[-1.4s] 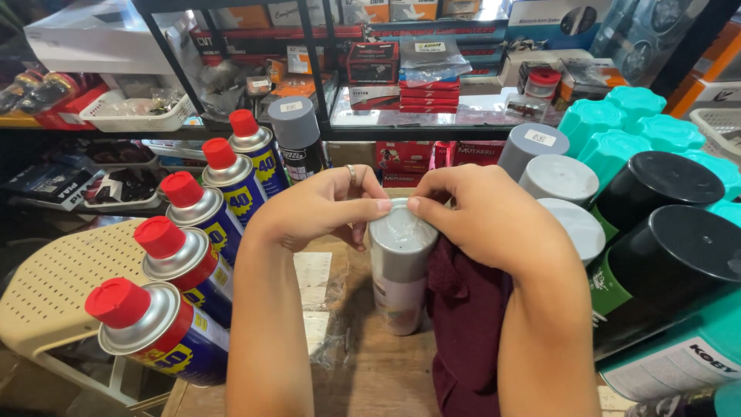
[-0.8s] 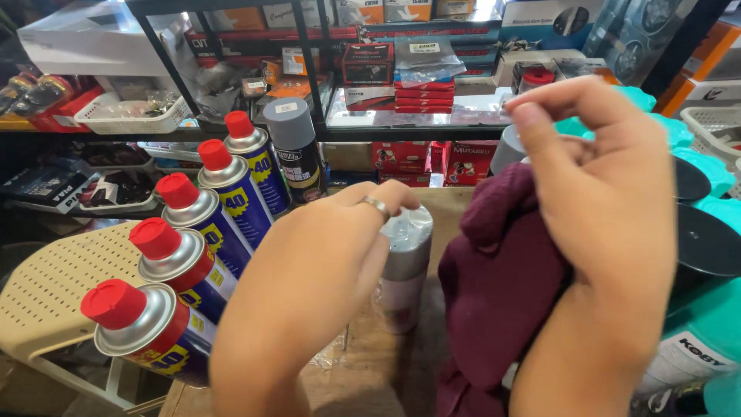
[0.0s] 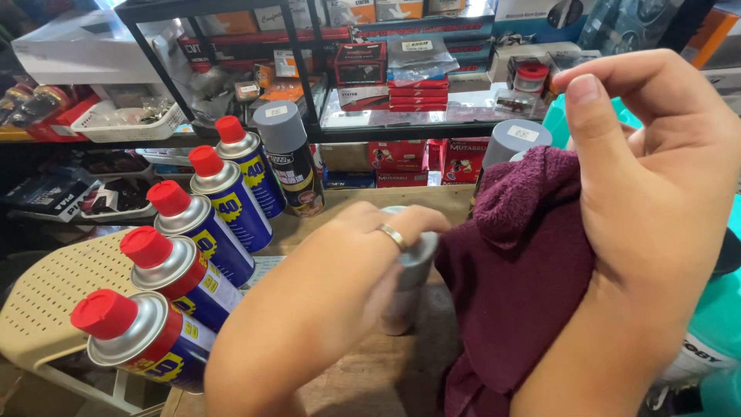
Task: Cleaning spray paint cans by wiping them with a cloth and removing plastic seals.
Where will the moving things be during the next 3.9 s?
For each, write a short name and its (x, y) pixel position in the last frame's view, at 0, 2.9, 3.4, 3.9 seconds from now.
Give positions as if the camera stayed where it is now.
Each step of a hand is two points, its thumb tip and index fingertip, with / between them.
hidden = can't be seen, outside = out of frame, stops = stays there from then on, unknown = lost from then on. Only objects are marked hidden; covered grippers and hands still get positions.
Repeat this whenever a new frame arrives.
maroon cloth: (515, 284) hidden hidden (534, 288)
silver spray paint can in clear plastic wrap: (402, 276) (383, 272) (374, 276) (377, 282)
left hand: (406, 269)/(435, 240) (395, 237)/(379, 199) (367, 291)/(373, 198) (387, 287)/(394, 140)

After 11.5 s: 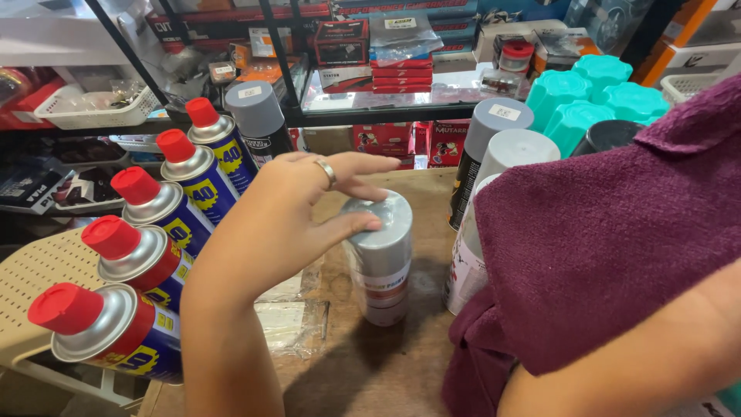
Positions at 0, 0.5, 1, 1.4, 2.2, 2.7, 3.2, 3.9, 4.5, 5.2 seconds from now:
maroon cloth: hidden (581, 232) (439, 332) (417, 348) (407, 349) (389, 336) (388, 346) (404, 342) (407, 338) (401, 350)
silver spray paint can in clear plastic wrap: (381, 262) (380, 289) (366, 291) (350, 290) (339, 290) (326, 273) (323, 287) (335, 293) (337, 298) (333, 304)
left hand: (377, 229)/(395, 170) (373, 242)/(381, 216) (351, 236)/(357, 215) (318, 252)/(332, 242) (318, 266)/(323, 248) (307, 241)/(291, 240) (299, 245)/(297, 245) (303, 258)/(306, 218) (325, 266)/(336, 204) (320, 267)/(319, 207)

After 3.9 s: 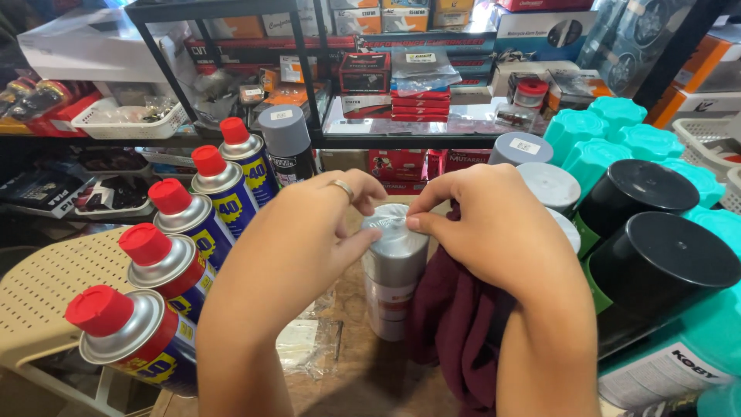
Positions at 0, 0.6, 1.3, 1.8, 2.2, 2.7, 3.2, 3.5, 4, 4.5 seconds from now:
maroon cloth: (454, 324) (456, 322) (450, 332) (450, 331) (449, 331) (445, 327) (438, 327) (438, 321) (430, 327) (433, 325)
silver spray paint can in clear plastic wrap: (394, 276) (394, 281) (391, 285) (391, 285) (384, 284) (380, 287) (374, 286) (377, 278) (370, 274) (376, 270)
left hand: (370, 240)/(374, 206) (390, 248)/(402, 195) (386, 249)/(386, 197) (381, 227)/(384, 206) (363, 221)/(365, 168) (360, 228)/(374, 183) (360, 232)/(340, 196) (367, 219)/(337, 182) (351, 213)/(324, 178) (356, 228)/(348, 185)
right hand: (417, 229)/(418, 212) (423, 227)/(426, 220) (425, 236)/(420, 228) (428, 241)/(409, 228) (394, 242)/(381, 232) (394, 255)/(395, 240) (386, 247)/(378, 233) (387, 231)/(380, 218) (379, 227)/(378, 218) (380, 227)/(379, 219)

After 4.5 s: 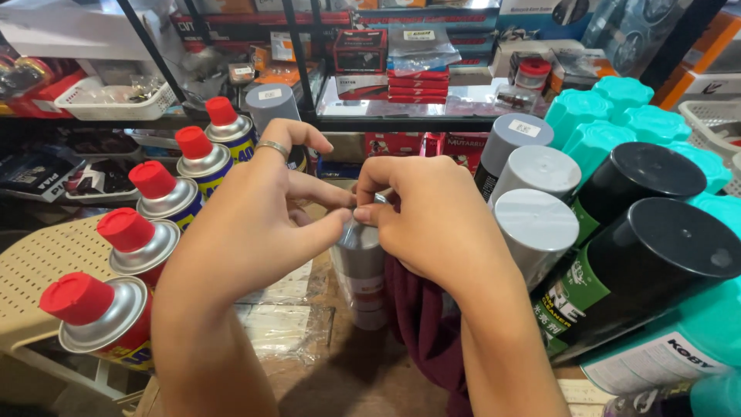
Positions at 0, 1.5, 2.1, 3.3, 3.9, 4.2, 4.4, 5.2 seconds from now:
maroon cloth: (425, 324) (445, 341) (451, 339) (458, 340) (457, 359) (456, 364) stops
silver spray paint can in clear plastic wrap: (365, 266) (373, 278) (376, 281) (375, 291) stops
left hand: (342, 222)/(334, 175) (354, 228)/(358, 186) (345, 237)/(345, 221) (295, 229)/(329, 208) (326, 277)/(314, 263) (312, 313)/(332, 242) (323, 314)/(348, 216) (329, 309)/(329, 244)
right hand: (369, 221)/(368, 211) (377, 239)/(380, 207) (409, 232)/(394, 215) (419, 237)/(405, 220) (444, 253)/(395, 233) (437, 268)/(396, 240) (435, 270)/(395, 242) (427, 273)/(396, 243)

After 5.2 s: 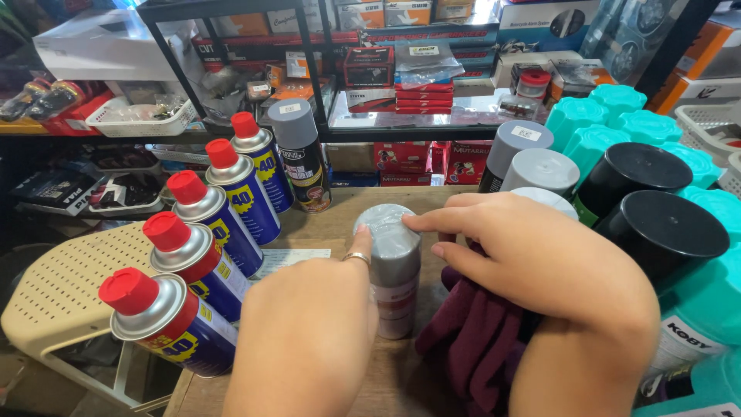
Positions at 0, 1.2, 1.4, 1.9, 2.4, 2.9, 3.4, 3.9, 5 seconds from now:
maroon cloth: (472, 336) (479, 338) (483, 332) (482, 334) (469, 323) (469, 320) (470, 318) (476, 336) (468, 339)
silver spray paint can in clear plastic wrap: (393, 273) (405, 275) (404, 274) (402, 275) (403, 277) (406, 279) (405, 290) (406, 297) (399, 301)
left hand: (354, 288)/(352, 231) (401, 267)/(409, 221) (394, 265)/(403, 228) (397, 274)/(403, 224) (407, 283)/(407, 201) (373, 231)/(407, 204) (386, 277)/(418, 250) (392, 284)/(409, 243) (391, 284)/(396, 258)
right hand: (444, 253)/(414, 228) (448, 260)/(434, 233) (455, 250)/(427, 214) (449, 249)/(422, 222) (430, 242)/(424, 228) (431, 232)/(427, 226) (434, 226)/(418, 221) (426, 294)/(416, 252) (437, 287)/(413, 263)

